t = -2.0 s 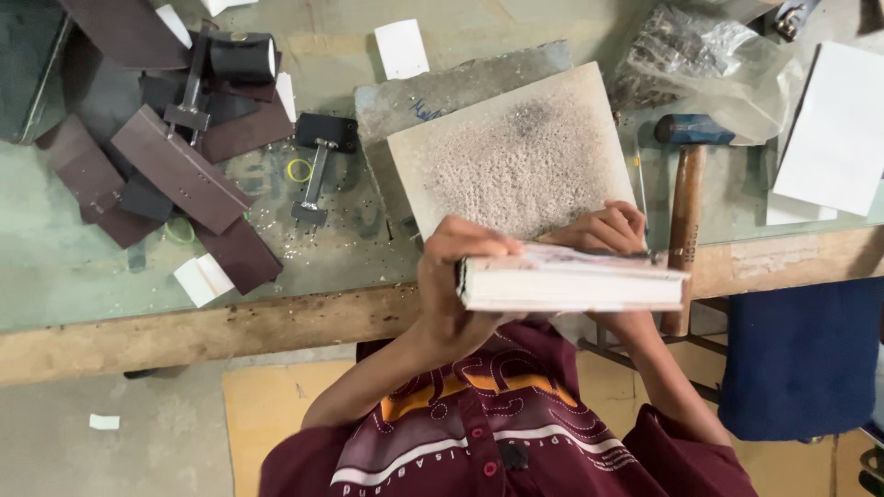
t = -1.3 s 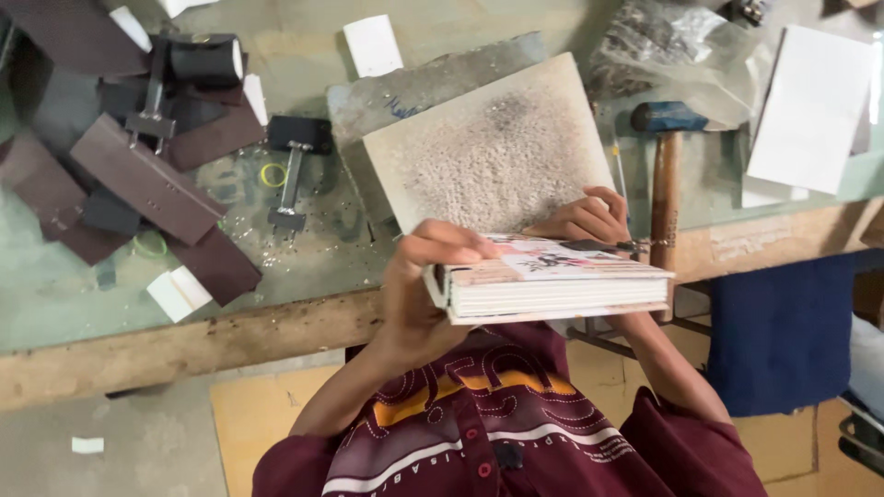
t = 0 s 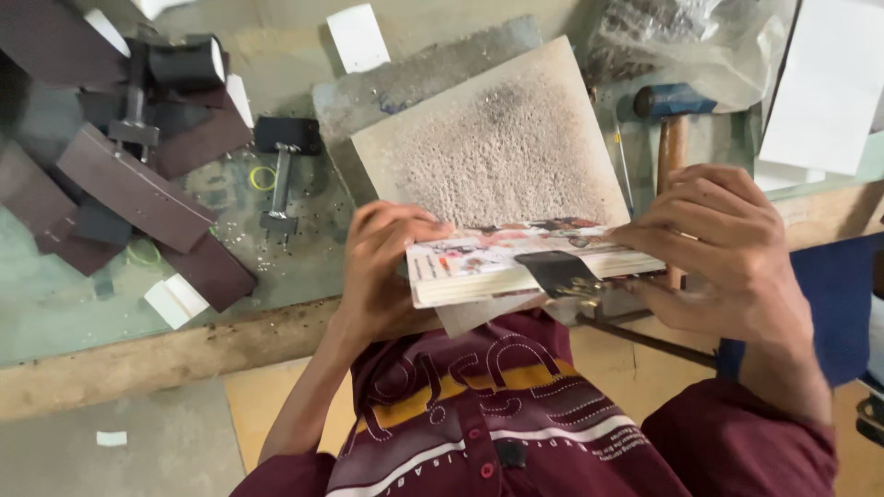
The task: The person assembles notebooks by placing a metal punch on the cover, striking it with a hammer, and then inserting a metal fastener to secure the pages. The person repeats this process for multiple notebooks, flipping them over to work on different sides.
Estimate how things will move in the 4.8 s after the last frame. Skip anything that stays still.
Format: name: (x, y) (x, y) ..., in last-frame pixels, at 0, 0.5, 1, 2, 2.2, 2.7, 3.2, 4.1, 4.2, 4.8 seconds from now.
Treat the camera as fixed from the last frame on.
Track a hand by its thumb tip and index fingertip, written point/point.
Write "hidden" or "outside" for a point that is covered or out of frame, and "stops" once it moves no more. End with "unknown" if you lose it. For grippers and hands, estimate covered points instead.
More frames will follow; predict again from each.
floral collage notebook with black clasp strap: (532, 261) (565, 306) (548, 301) (498, 280) (500, 274) (466, 232) (463, 244) (452, 247) stops
left hand: (453, 280)/(442, 236) (517, 340)/(478, 306) (520, 359)/(465, 296) (440, 283)/(426, 246) (437, 284)/(427, 244) (416, 226)/(396, 183) (458, 231)/(460, 186) (500, 273)/(493, 225) (498, 271)/(496, 223) (489, 258)/(483, 240)
right hand: (633, 271)/(628, 239) (538, 273)/(531, 244) (531, 283)/(530, 252) (588, 302)/(594, 265) (588, 301)/(595, 261) (564, 296)/(590, 256) (527, 294)/(552, 278) (520, 280)/(535, 240) (519, 280)/(531, 242) (492, 303)/(518, 245)

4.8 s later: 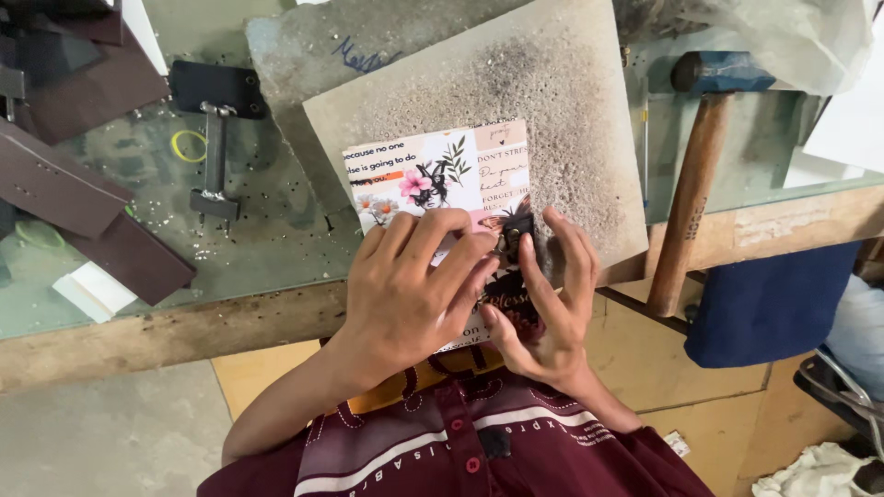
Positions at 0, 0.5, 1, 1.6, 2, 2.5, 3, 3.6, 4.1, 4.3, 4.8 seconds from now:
floral collage notebook with black clasp strap: (442, 235) (441, 233) (443, 232) (440, 236) (446, 241) (443, 244) (443, 245) (446, 246) (453, 256) (453, 242) (372, 220)
thin pen refill with yellow band: (645, 145) (645, 145) (645, 145) (723, 234) (623, 265) (593, 287) (587, 289) (587, 288) hidden hidden hidden
blue-headed hammer with wooden handle: (692, 179) (692, 179) (692, 179) (692, 179) (692, 179) (692, 179) (692, 179) (692, 179) (692, 179) (691, 184) (730, 187)
left hand: (490, 261)/(484, 241) (493, 265)/(482, 251) (489, 263)/(476, 259) (480, 274)/(474, 265) (468, 273)/(476, 266) (458, 281)/(471, 269) (460, 282)/(471, 272) (463, 285)/(474, 272) (519, 303)/(510, 273) (523, 339)/(542, 315) (267, 319)/(237, 263)
right hand: (487, 304)/(523, 239) (472, 309)/(520, 233) (655, 191)/(670, 174) (720, 241)/(759, 224) (581, 257)/(605, 242) (549, 250)/(558, 254) (543, 252)/(558, 257) (558, 253)/(573, 251) (669, 169)/(683, 144) (663, 168)/(689, 143) (687, 196)/(701, 185)

